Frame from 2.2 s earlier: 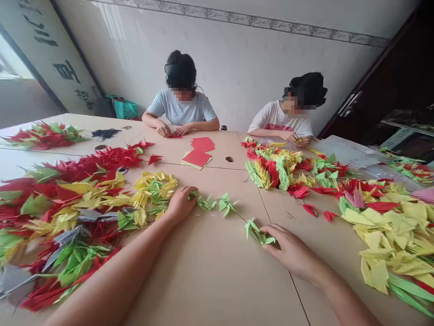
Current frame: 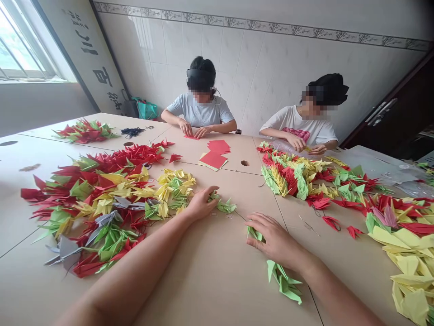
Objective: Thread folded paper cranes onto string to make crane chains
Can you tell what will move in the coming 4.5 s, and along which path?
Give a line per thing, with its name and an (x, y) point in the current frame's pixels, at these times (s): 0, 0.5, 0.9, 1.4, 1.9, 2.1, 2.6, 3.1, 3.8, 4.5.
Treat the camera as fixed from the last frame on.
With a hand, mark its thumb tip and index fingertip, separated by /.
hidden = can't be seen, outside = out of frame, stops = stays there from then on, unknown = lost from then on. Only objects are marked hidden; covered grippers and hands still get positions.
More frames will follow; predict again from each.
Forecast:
green paper crane chain: (254, 234) (234, 218) (231, 213) (228, 213) (262, 248) (263, 247) (261, 233) (259, 236) (258, 235) (255, 231)
left hand: (218, 199)/(219, 188) (210, 185)/(217, 187) (211, 185)/(217, 188) (210, 185)/(217, 189) (208, 183)/(215, 189) (209, 184)/(215, 189) (225, 202)/(223, 194) (210, 196)/(219, 189) (217, 198)/(223, 192) (227, 213)/(234, 201)
right hand: (246, 240)/(243, 225) (227, 227)/(224, 213) (225, 221)/(222, 207) (221, 217)/(217, 204) (215, 219)/(212, 197) (216, 220)/(213, 202) (284, 281)/(278, 238) (277, 297)/(274, 258) (279, 292)/(276, 255) (280, 290)/(276, 257)

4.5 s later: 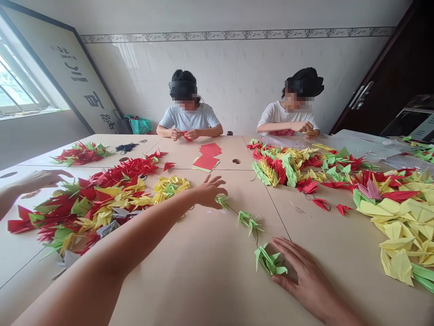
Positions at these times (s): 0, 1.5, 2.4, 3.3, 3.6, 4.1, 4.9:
green paper crane chain: (248, 222) (238, 210) (240, 213) (235, 218) (227, 211) (222, 198) (219, 198)
left hand: (221, 209)/(227, 198) (262, 261)/(276, 242) (261, 261)/(261, 242) (245, 234)/(244, 218) (233, 225)/(231, 204) (232, 216)/(242, 238) (218, 208)/(227, 210)
right hand: (276, 273)/(269, 242) (276, 272)/(271, 241) (276, 252)/(269, 242) (255, 213)/(254, 219) (249, 201)/(247, 207) (239, 228)/(235, 233) (230, 234)/(234, 245)

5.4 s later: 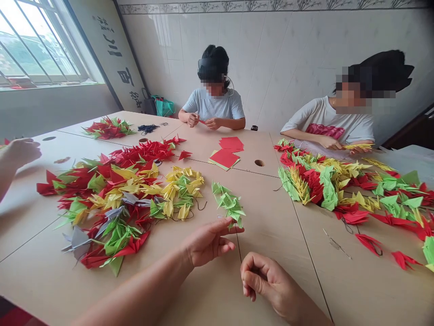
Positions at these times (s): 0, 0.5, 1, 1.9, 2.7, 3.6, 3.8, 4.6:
green paper crane chain: (229, 204) (229, 210) (240, 221) (265, 247) (255, 234) (252, 235) (254, 235) (257, 237)
left hand: (232, 219)/(236, 224) (231, 227)/(236, 227) (244, 241)/(235, 250) (255, 277)/(236, 278) (243, 251)/(228, 253) (243, 247)/(229, 253) (245, 252)/(231, 258) (245, 246)/(239, 252)
right hand: (242, 271)/(247, 284) (239, 300)/(246, 305) (268, 238)/(262, 241) (272, 230)/(271, 218) (260, 242)/(252, 235) (260, 253)/(249, 233) (260, 244)/(253, 244) (261, 250)/(259, 223)

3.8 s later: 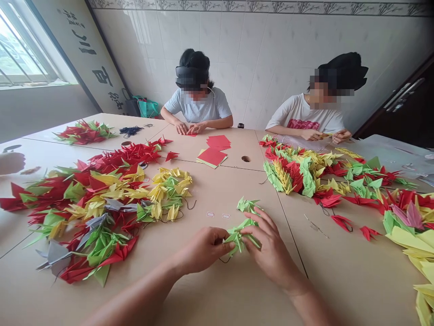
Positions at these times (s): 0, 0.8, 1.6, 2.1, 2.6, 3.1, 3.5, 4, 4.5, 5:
green paper crane chain: (242, 227) (244, 229) (236, 250) (234, 244) (234, 233) (234, 239) stops
left hand: (234, 244)/(221, 252) (233, 238)/(228, 245) (228, 201)/(228, 201) (233, 195)/(232, 196) (235, 196)/(230, 189) (235, 198)/(229, 184) (231, 203)/(231, 191) (228, 196)/(229, 190) (239, 200)/(234, 194) (239, 199)/(232, 194)
right hand: (248, 236)/(242, 236) (249, 240)/(245, 215) (240, 211)/(236, 205) (239, 201)/(233, 201) (236, 201)/(237, 199) (242, 196)/(242, 197) (243, 194)/(243, 196) (239, 197)/(236, 201) (236, 199)/(237, 207) (236, 200)/(237, 207)

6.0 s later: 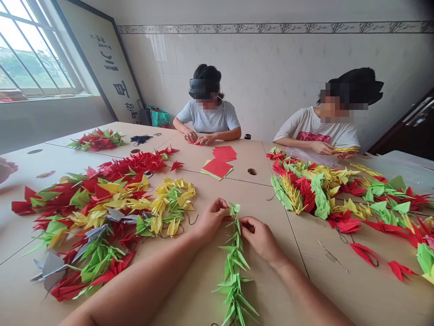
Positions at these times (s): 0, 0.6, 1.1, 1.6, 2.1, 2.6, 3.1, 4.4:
left hand: (233, 208)/(227, 209) (239, 214)/(239, 209) (241, 216)/(240, 212) (235, 215)/(238, 207) (231, 217)/(238, 205) (234, 221)/(240, 203) (233, 220)/(241, 207) (233, 216)/(239, 203)
right hand: (239, 226)/(234, 223) (242, 219)/(241, 219) (242, 223)/(238, 218) (243, 219)/(238, 216) stops

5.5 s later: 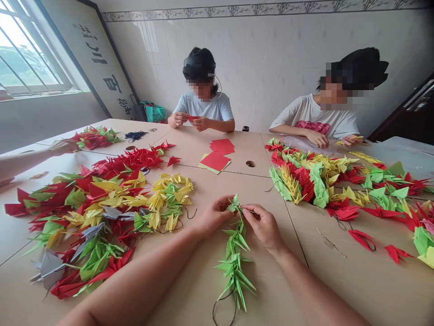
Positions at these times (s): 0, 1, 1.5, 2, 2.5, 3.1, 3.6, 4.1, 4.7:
left hand: (240, 213)/(240, 199) (234, 211)/(237, 209) (237, 210)/(232, 213) (238, 209)/(238, 200) (241, 212)/(238, 200) (239, 209)/(231, 201) (237, 206)/(232, 199) (240, 209)/(235, 204) (242, 214)/(241, 206)

